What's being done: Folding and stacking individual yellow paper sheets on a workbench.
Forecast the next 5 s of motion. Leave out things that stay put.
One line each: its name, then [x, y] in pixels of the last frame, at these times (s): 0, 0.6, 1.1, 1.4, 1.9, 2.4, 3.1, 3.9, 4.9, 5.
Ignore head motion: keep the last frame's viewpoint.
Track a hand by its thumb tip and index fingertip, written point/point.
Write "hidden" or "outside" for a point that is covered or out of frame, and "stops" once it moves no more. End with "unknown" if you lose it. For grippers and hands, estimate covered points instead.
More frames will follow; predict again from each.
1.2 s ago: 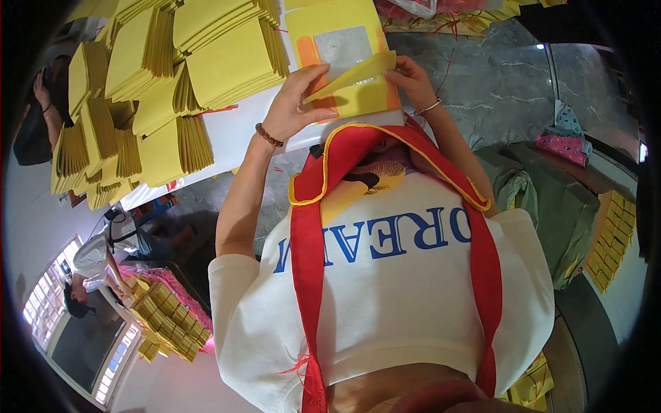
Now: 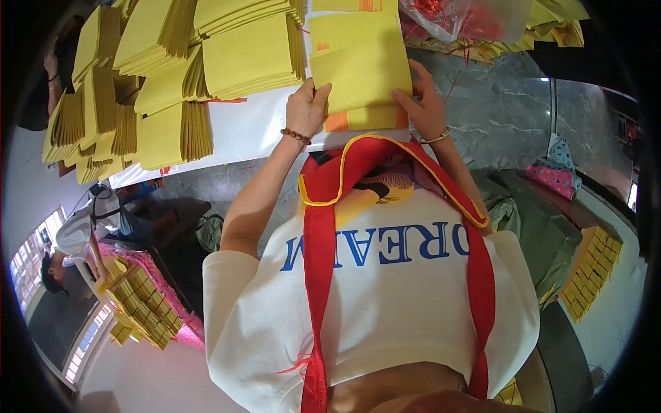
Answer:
yellow paper sheet with silver foil: [359, 74] [359, 82] [357, 82] [359, 81] [359, 81] [359, 80] [356, 78] [252, 48] [247, 53] [247, 53]
left hand: [328, 85]/[323, 84] [330, 87]/[321, 93] [328, 85]/[318, 84] [342, 94]/[337, 70] [378, 103]/[376, 68] [364, 100]/[362, 69] [371, 100]/[375, 76] [237, 69]/[248, 41] [333, 120]/[337, 91] [348, 130]/[353, 104]
right hand: [398, 90]/[405, 69] [396, 92]/[399, 74] [394, 90]/[397, 74] [395, 89]/[398, 73] [394, 92]/[398, 74] [363, 107]/[370, 76] [387, 76]/[385, 51] [413, 79]/[408, 67] [405, 85]/[406, 73] [402, 83]/[406, 71]

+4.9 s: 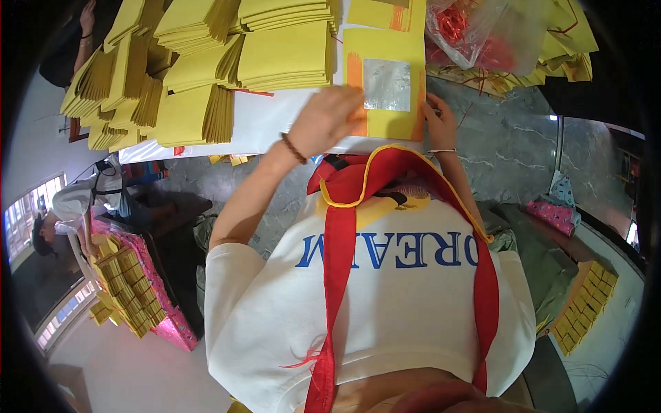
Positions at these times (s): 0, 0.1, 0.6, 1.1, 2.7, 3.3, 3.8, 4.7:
yellow paper sheet with silver foil: [385, 84] [385, 84] [386, 78] [386, 78] [387, 106] [383, 95] stops
left hand: [357, 124]/[364, 98] [367, 139]/[376, 114] [372, 121]/[373, 116] [368, 118]/[367, 114] [349, 138]/[355, 126] [352, 91]/[343, 95] [350, 95]/[342, 85] [396, 117]/[400, 83]
right hand: [423, 105]/[425, 94] [421, 103]/[425, 93] [418, 93]/[421, 86] [431, 102]/[417, 103] [411, 145]/[407, 133] [411, 112]/[416, 95] [410, 109]/[415, 92] [402, 122]/[413, 97]

